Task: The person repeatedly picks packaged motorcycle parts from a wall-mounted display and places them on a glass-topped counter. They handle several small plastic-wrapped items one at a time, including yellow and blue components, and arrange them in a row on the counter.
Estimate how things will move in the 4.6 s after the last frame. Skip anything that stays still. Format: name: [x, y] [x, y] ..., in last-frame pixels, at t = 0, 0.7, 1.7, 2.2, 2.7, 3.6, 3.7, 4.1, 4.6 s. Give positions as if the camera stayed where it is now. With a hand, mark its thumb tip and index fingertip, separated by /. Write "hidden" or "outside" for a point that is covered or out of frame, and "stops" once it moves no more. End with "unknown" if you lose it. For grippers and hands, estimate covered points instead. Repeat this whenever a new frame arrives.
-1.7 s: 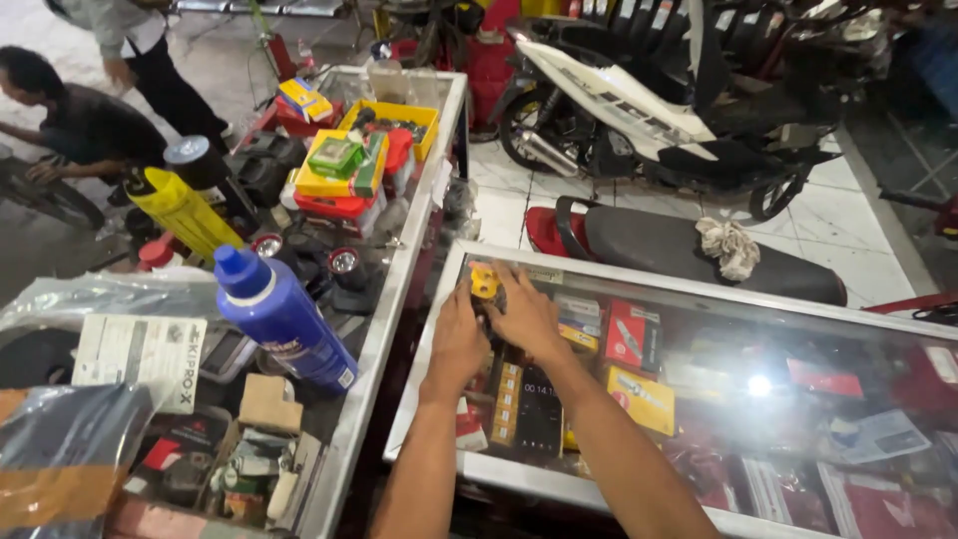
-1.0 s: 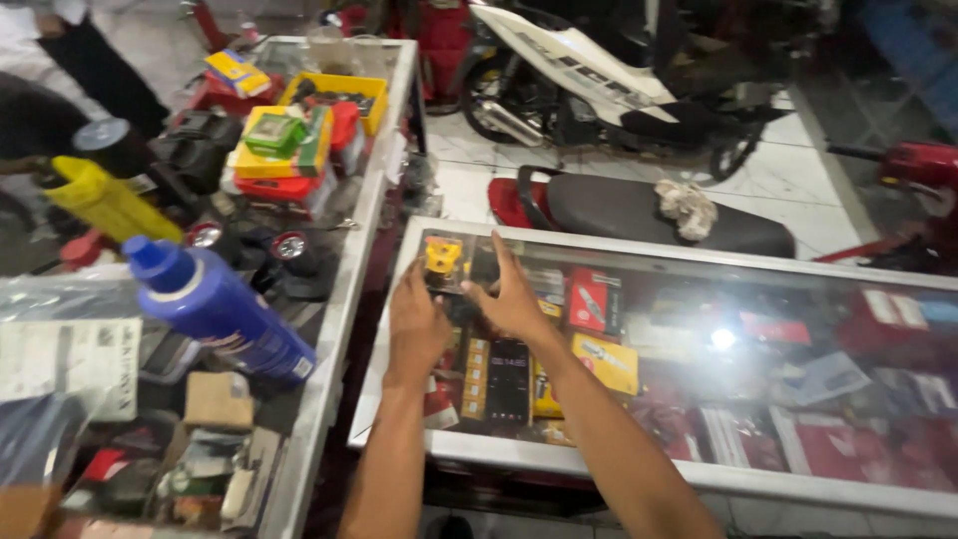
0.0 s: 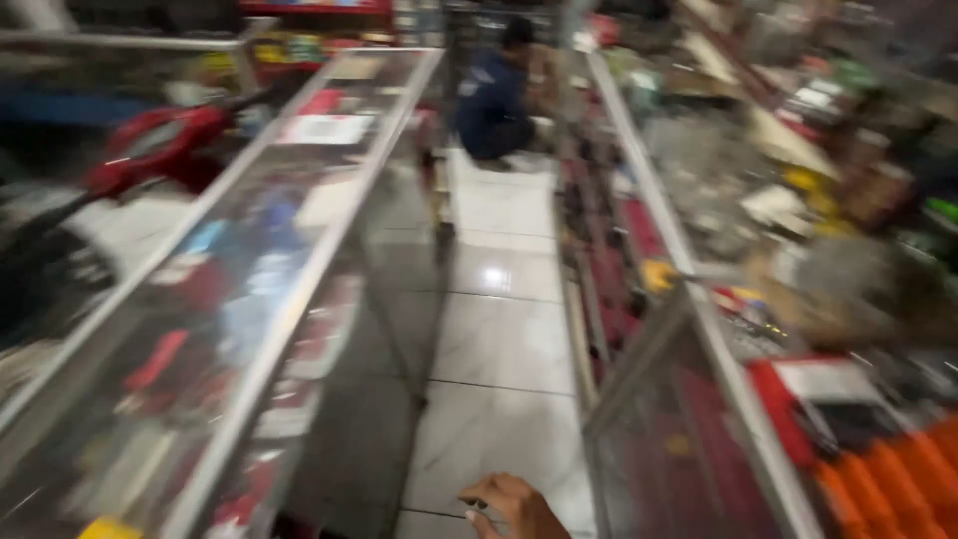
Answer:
yellow part in clear plastic pack: hidden outside outside outside outside outside outside [722, 531] [452, 484]
left hand: [241, 514]/[233, 493] outside outside outside outside outside outside [689, 498]/[714, 494] [405, 476]/[418, 477]
right hand: [473, 516]/[466, 498] outside outside outside outside outside outside outside/[737, 518] [499, 486]/[487, 455]

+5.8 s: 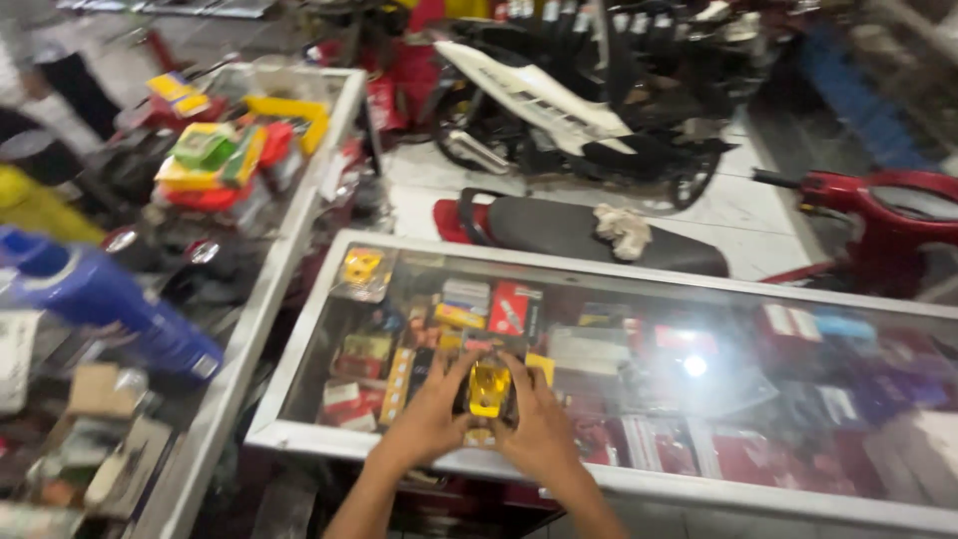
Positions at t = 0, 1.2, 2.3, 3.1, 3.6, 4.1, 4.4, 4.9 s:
yellow part in clear plastic pack: [488, 388] [354, 257] [344, 254] hidden hidden hidden hidden hidden
left hand: [476, 422]/[480, 346] [336, 256]/[317, 240] [358, 274]/[348, 256] [557, 530]/[571, 513] unknown
right hand: [489, 423]/[503, 351] [366, 283]/[401, 254] [445, 383]/[450, 348] outside outside unknown

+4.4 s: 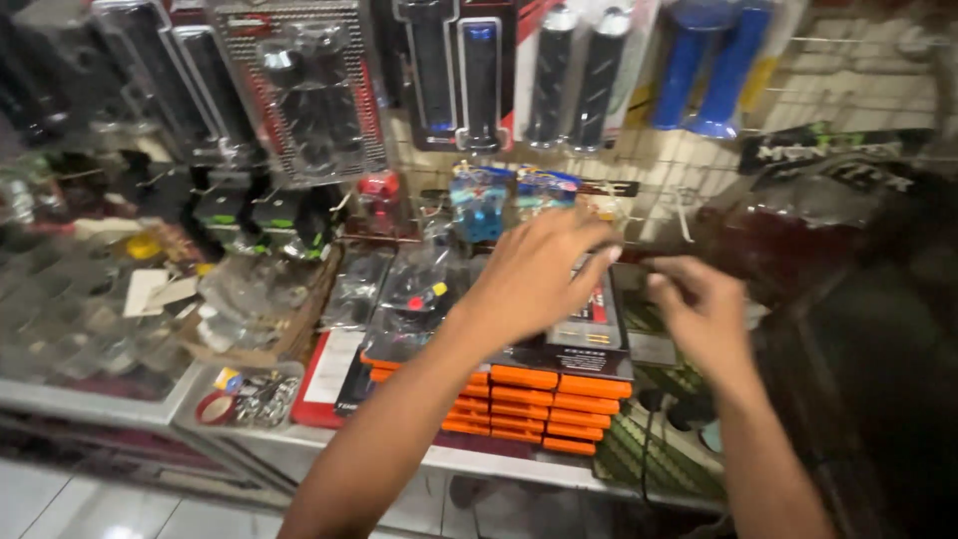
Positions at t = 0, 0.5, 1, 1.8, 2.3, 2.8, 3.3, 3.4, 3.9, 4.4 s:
gold part on red-checkered card: [603, 204] [630, 209] [649, 213] [697, 238] [753, 293] [506, 514] outside outside hidden hidden
left hand: [608, 255]/[611, 237] [643, 221]/[635, 202] [644, 217]/[638, 177] [665, 205]/[663, 184] [670, 277]/[649, 264] [446, 521]/[457, 495] outside outside unknown
right hand: [653, 275]/[648, 262] [605, 238]/[633, 198] [614, 245]/[648, 210] [680, 263]/[704, 230] [706, 330]/[732, 276] [520, 512]/[508, 429] outside outside unknown

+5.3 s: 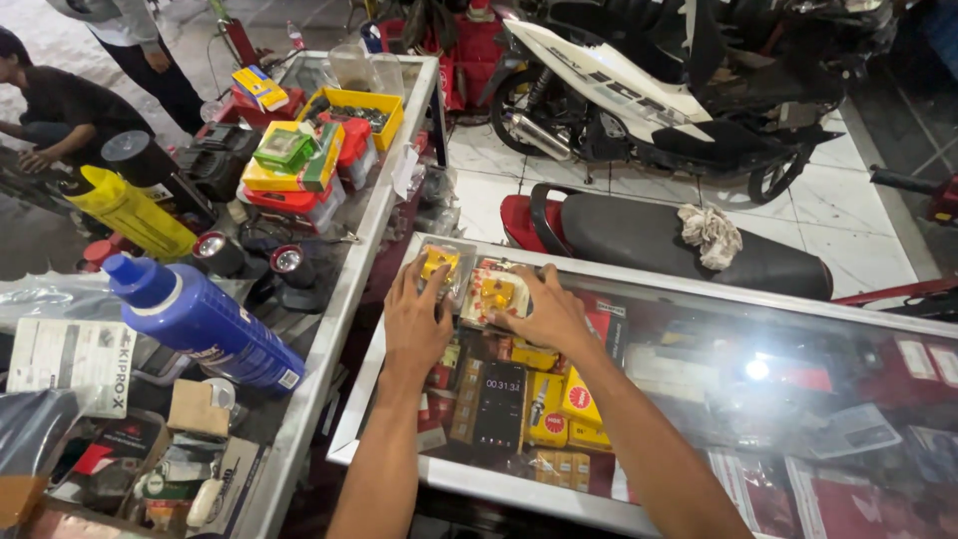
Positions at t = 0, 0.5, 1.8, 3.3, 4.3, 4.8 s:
left hand: [447, 301]/[445, 263] [447, 304]/[436, 270] outside unknown
right hand: [492, 319]/[513, 269] [504, 325]/[547, 264] outside unknown

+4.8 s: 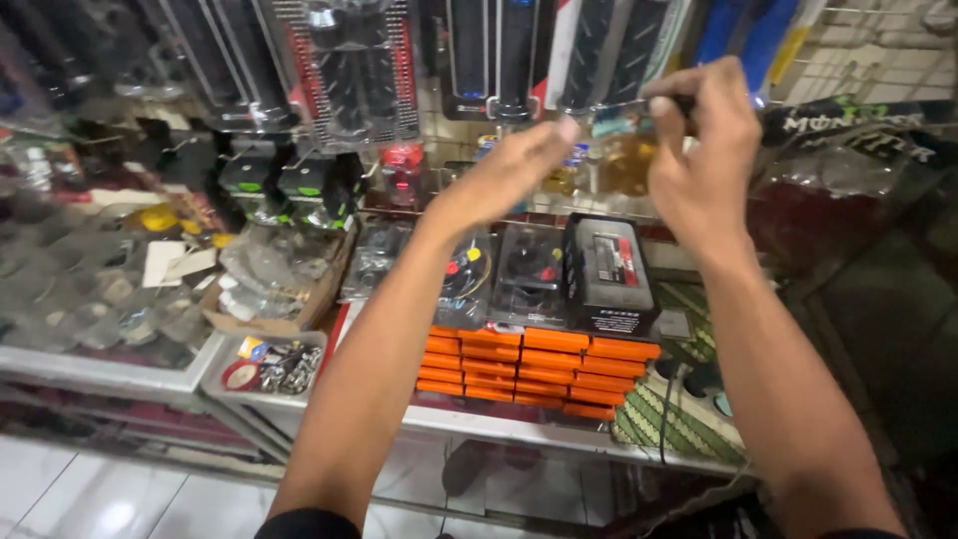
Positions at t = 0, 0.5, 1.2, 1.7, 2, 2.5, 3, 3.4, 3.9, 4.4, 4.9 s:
gold part in bag with teal header: [623, 153] [488, 329] outside hidden hidden hidden hidden hidden hidden hidden hidden
left hand: [571, 133]/[585, 134] [512, 365]/[491, 321] outside unknown
right hand: [661, 100]/[661, 102] [532, 315]/[535, 253] outside unknown

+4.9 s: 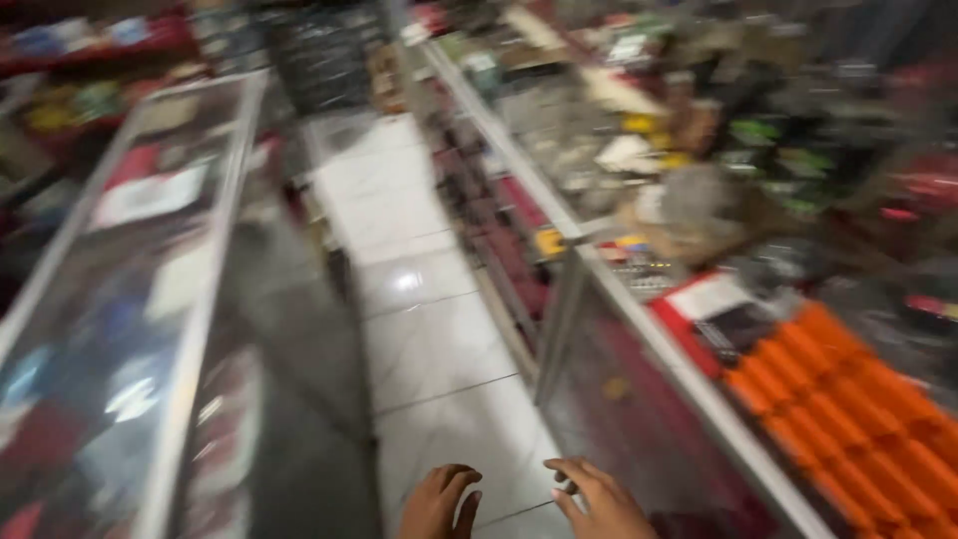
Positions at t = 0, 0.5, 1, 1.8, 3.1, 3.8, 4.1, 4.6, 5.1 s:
left hand: [475, 493]/[476, 483] [822, 412]/[843, 392] outside outside outside outside outside outside outside
right hand: [556, 498]/[548, 468] [909, 506]/[926, 461] outside outside outside outside outside outside outside

